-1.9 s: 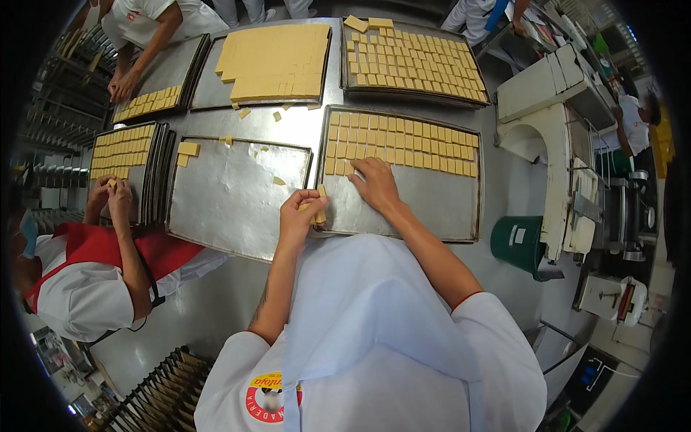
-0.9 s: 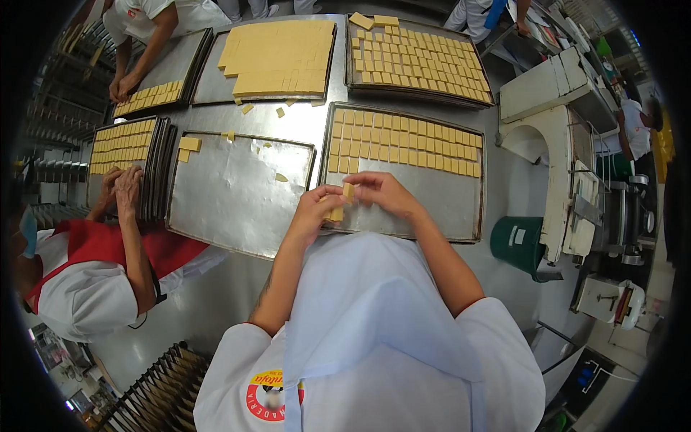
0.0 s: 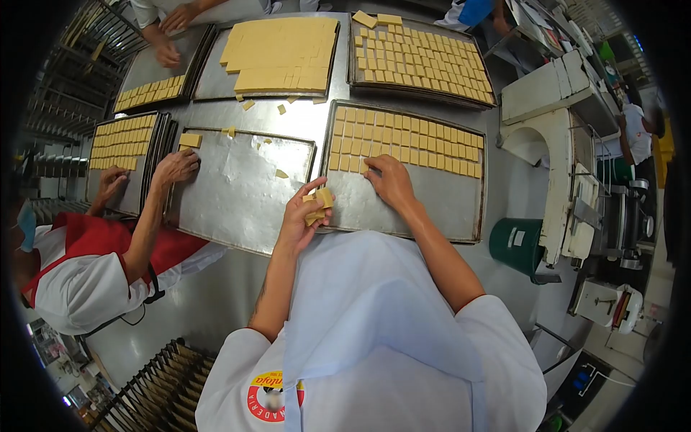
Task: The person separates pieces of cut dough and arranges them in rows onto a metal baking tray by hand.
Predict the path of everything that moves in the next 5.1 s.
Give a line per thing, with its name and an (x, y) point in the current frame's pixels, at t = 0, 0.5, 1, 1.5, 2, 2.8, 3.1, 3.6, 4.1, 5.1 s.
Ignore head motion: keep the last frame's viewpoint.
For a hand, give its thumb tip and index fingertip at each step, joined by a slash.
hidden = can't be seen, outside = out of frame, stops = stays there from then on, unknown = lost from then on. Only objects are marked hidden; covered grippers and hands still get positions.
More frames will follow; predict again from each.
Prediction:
handful of cut dough pieces: (317, 205) (335, 192) (331, 189) (330, 185) (319, 192) (333, 190) (346, 189) (339, 199) (329, 199) (343, 177)
small rectangular dough piece: hidden (347, 188) (353, 182) (374, 177) (375, 170) stops
small rectangular dough piece: hidden hidden hidden hidden hidden (348, 184) (366, 185) (384, 172) (385, 167) hidden
left hand: (319, 201)/(326, 183) (345, 198)/(343, 178) (352, 190)/(344, 176) (347, 188)/(339, 180) (332, 191)/(324, 188) (346, 189)/(340, 185) (362, 190)/(359, 187) (345, 181)/(351, 189) (328, 187)/(339, 176) (360, 178)/(354, 163)
right hand: (368, 174)/(369, 162) (358, 182)/(354, 169) (359, 185)/(352, 170) (374, 176)/(371, 162) (377, 170)/(380, 162) (377, 175)/(379, 162) (374, 187)/(372, 172) (389, 175)/(391, 165) (387, 176)/(389, 164) (371, 182)/(367, 162)

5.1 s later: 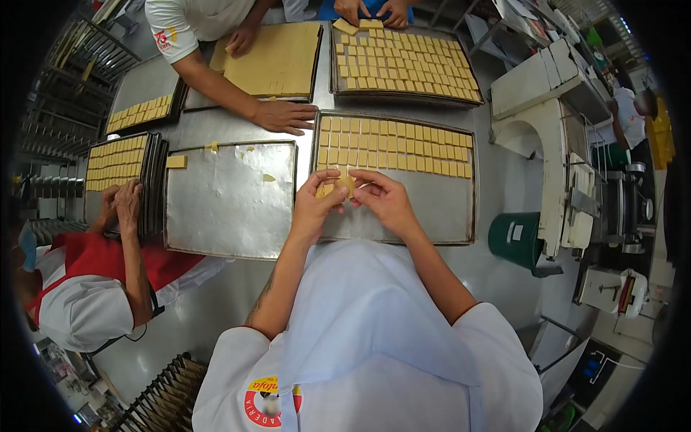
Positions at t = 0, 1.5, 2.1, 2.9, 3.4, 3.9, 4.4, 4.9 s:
handful of cut dough pieces: (329, 189) (332, 197) (331, 209) (344, 205) (334, 216) (321, 213) (344, 206) (334, 200)
small rectangular dough piece: (347, 181) (403, 174) (382, 180) stops
small rectangular dough piece: hidden hidden hidden (357, 203) (392, 182) stops
left hand: (345, 190)/(339, 174) (344, 198)/(344, 189) (334, 202)/(337, 196) (358, 210)/(352, 186) (333, 212)/(346, 194) (320, 206)/(331, 192) (351, 207)/(352, 194) (355, 202)/(351, 184)
right hand: (357, 193)/(352, 173) (403, 175)/(405, 164) (385, 188)/(386, 177) (374, 197)/(374, 184) (393, 181)/(396, 172) (395, 187)/(396, 174) (376, 191)/(375, 177) (364, 201)/(360, 186)

